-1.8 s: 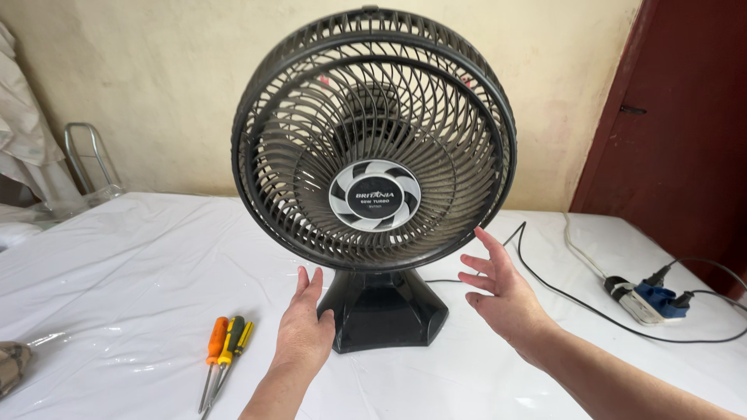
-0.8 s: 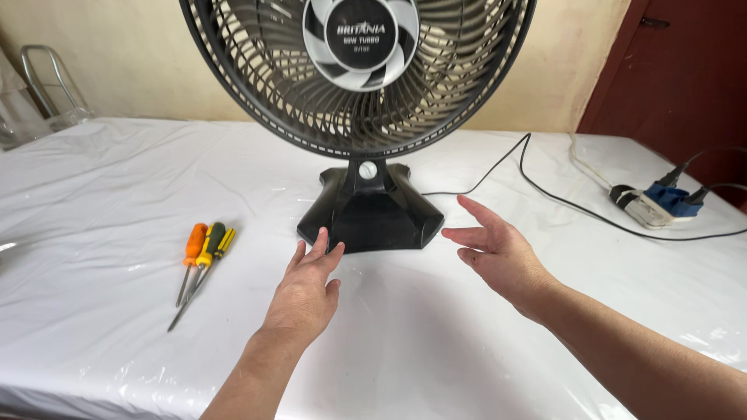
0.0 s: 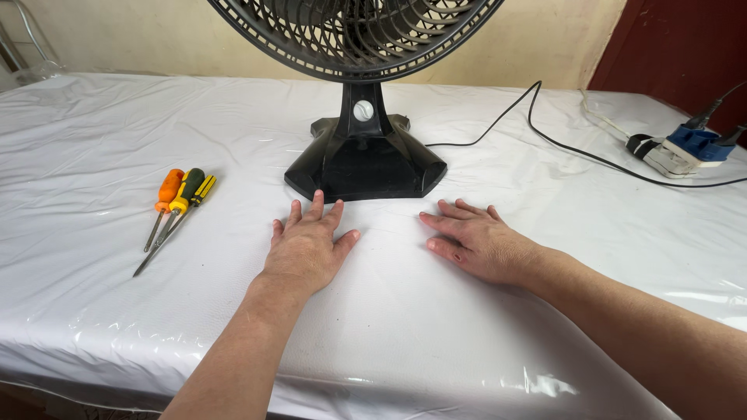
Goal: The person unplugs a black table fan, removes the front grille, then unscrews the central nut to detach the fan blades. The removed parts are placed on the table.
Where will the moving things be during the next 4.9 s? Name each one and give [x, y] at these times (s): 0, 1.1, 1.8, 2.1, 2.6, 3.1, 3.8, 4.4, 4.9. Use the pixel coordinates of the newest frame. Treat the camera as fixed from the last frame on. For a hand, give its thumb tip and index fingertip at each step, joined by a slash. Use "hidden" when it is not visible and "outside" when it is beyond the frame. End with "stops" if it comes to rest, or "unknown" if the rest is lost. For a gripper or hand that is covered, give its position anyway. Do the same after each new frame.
black power cord with plug: [700, 120] [700, 120] [700, 120] [705, 121] [712, 122] [715, 109] [713, 88] outside [549, 96]
left hand: [357, 234]/[340, 205] [356, 268]/[359, 228] [587, 132]/[576, 117] [662, 147]/[642, 135] [719, 155]/[683, 134] [702, 143]/[665, 132] [701, 140]/[675, 140] [635, 110]/[611, 151] [519, 126]/[531, 151]
right hand: [431, 246]/[422, 218] [516, 281]/[483, 252] [680, 148]/[672, 157] [743, 94]/[725, 101] outside/[734, 98] [738, 80]/[730, 88] [733, 53]/[724, 62] outside [560, 142]/[560, 137]

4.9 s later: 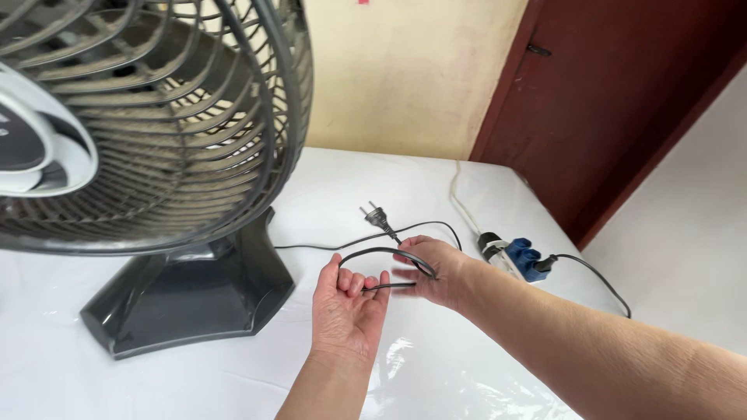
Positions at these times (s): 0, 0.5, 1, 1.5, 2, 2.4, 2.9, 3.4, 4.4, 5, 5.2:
black table fan: [146, 152] [146, 152] [146, 152] [146, 152] [146, 152] [146, 152] [146, 152] [183, 72] [183, 106] [184, 101] [160, 92]
round black front grille: [82, 128] [82, 128] [82, 128] [82, 128] [82, 128] [82, 128] [82, 128] [44, 18] outside outside outside
black power cord with plug: [377, 218] [345, 270] [328, 299] stops
left hand: [335, 257]/[338, 292] [378, 352]/[339, 361] [305, 392]/[279, 343] outside/[150, 385] outside unknown
right hand: [401, 254]/[403, 248] [376, 268]/[369, 261] [391, 300]/[393, 270] [303, 376]/[331, 308] [26, 416]/[123, 347] outside unknown

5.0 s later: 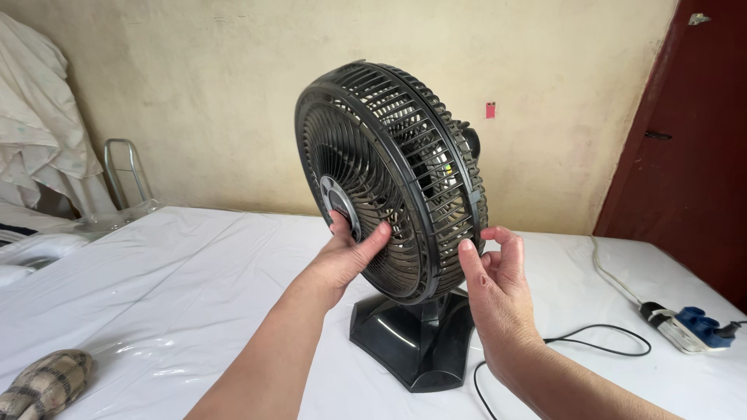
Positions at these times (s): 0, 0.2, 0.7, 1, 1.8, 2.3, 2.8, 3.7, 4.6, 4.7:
black table fan: [406, 219] [400, 216] [407, 216] [410, 217] [411, 214] [410, 214] [407, 216] [415, 224] [413, 240] [413, 241]
round black front grille: [348, 201] [343, 198] [350, 196] [352, 196] [350, 192] [350, 193] [348, 192] [362, 209] [360, 216] [361, 218]
left hand: [390, 222]/[334, 213] [393, 197]/[345, 193] [456, 240]/[341, 176] [451, 241]/[344, 177] [449, 241]/[341, 187] [443, 241]/[341, 192] [440, 240]/[340, 188] [444, 295]/[359, 228] [422, 295]/[362, 260] [423, 296]/[365, 261]
right hand: [463, 244]/[476, 239] [464, 247]/[478, 239] [475, 236]/[497, 208] [465, 209]/[471, 200] [457, 210]/[467, 204] [455, 214]/[470, 205] [465, 289]/[487, 263] [468, 302]/[466, 277] [425, 303]/[422, 284] [427, 304]/[425, 284]

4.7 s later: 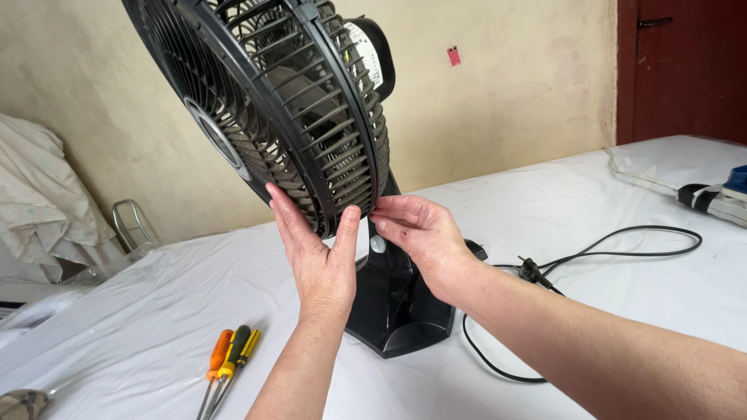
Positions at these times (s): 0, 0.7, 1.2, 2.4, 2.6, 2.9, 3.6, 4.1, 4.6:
black table fan: [341, 152] [337, 178] [355, 183] [372, 189] [373, 189] [374, 189] [353, 170] [318, 131] [273, 90]
round black front grille: [237, 126] [238, 136] [266, 141] [290, 157] [287, 156] [291, 157] [259, 130] [238, 121] [195, 100]
left hand: [358, 207]/[263, 184] [352, 223]/[279, 190] [347, 229]/[287, 191] [341, 220]/[285, 201] [336, 221]/[283, 197] [333, 223]/[289, 196] [336, 232]/[293, 198] [275, 195]/[255, 190] [126, 101]/[193, 141]
right hand: [379, 223]/[374, 202] [378, 200]/[376, 199] [385, 216]/[381, 204] [381, 213]/[371, 207] [382, 218]/[372, 210] [384, 221]/[373, 213] [389, 210]/[381, 201] [376, 150]/[397, 116] [297, 174]/[388, 18]

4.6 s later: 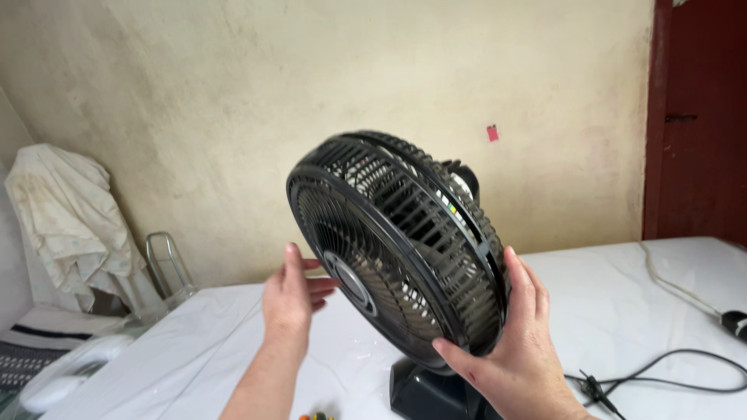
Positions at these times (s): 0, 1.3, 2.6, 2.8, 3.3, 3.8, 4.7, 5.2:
black table fan: [420, 274] [430, 266] [426, 265] [425, 267] [422, 264] [419, 266] [450, 275] [444, 279]
round black front grille: [362, 274] [409, 278] [385, 285] [386, 283] [403, 280] [406, 280] [510, 260] [505, 260]
left hand: [289, 245]/[318, 262] [356, 215]/[339, 153] [334, 213]/[313, 174] [334, 213]/[311, 174] [332, 237]/[310, 193] [328, 231]/[304, 194] [446, 283]/[348, 201] [421, 297]/[312, 234]
right hand: [437, 344]/[515, 245] [479, 191]/[498, 118] [368, 183]/[361, 146] [378, 208]/[352, 146] [408, 188]/[362, 137] [507, 263]/[576, 243] [565, 180]/[546, 214] [551, 181]/[538, 211]

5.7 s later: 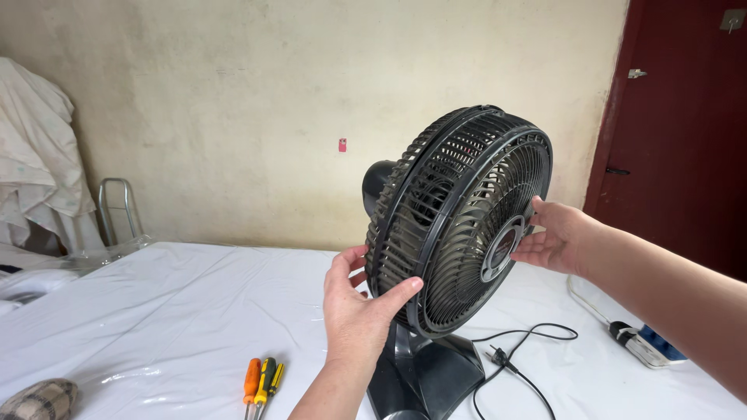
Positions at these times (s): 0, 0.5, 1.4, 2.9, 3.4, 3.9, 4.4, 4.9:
black table fan: [441, 251] [440, 268] [431, 271] [426, 261] [424, 261] [415, 257] stops
round black front grille: [494, 241] [485, 251] [493, 256] [499, 252] [503, 255] [504, 268] [491, 246] [480, 220]
left hand: [421, 283]/[368, 251] [433, 315]/[364, 272] [423, 314]/[362, 307] [436, 304]/[359, 304] [431, 306]/[357, 303] [411, 309]/[365, 309] [415, 342]/[370, 332] [407, 343]/[386, 323]
right hand: [539, 201]/[518, 225] [444, 282]/[413, 203] [433, 266]/[361, 219] [408, 226]/[392, 223] [410, 224]/[381, 221] [544, 177]/[587, 116] [517, 144]/[558, 93] [492, 190]/[531, 178]

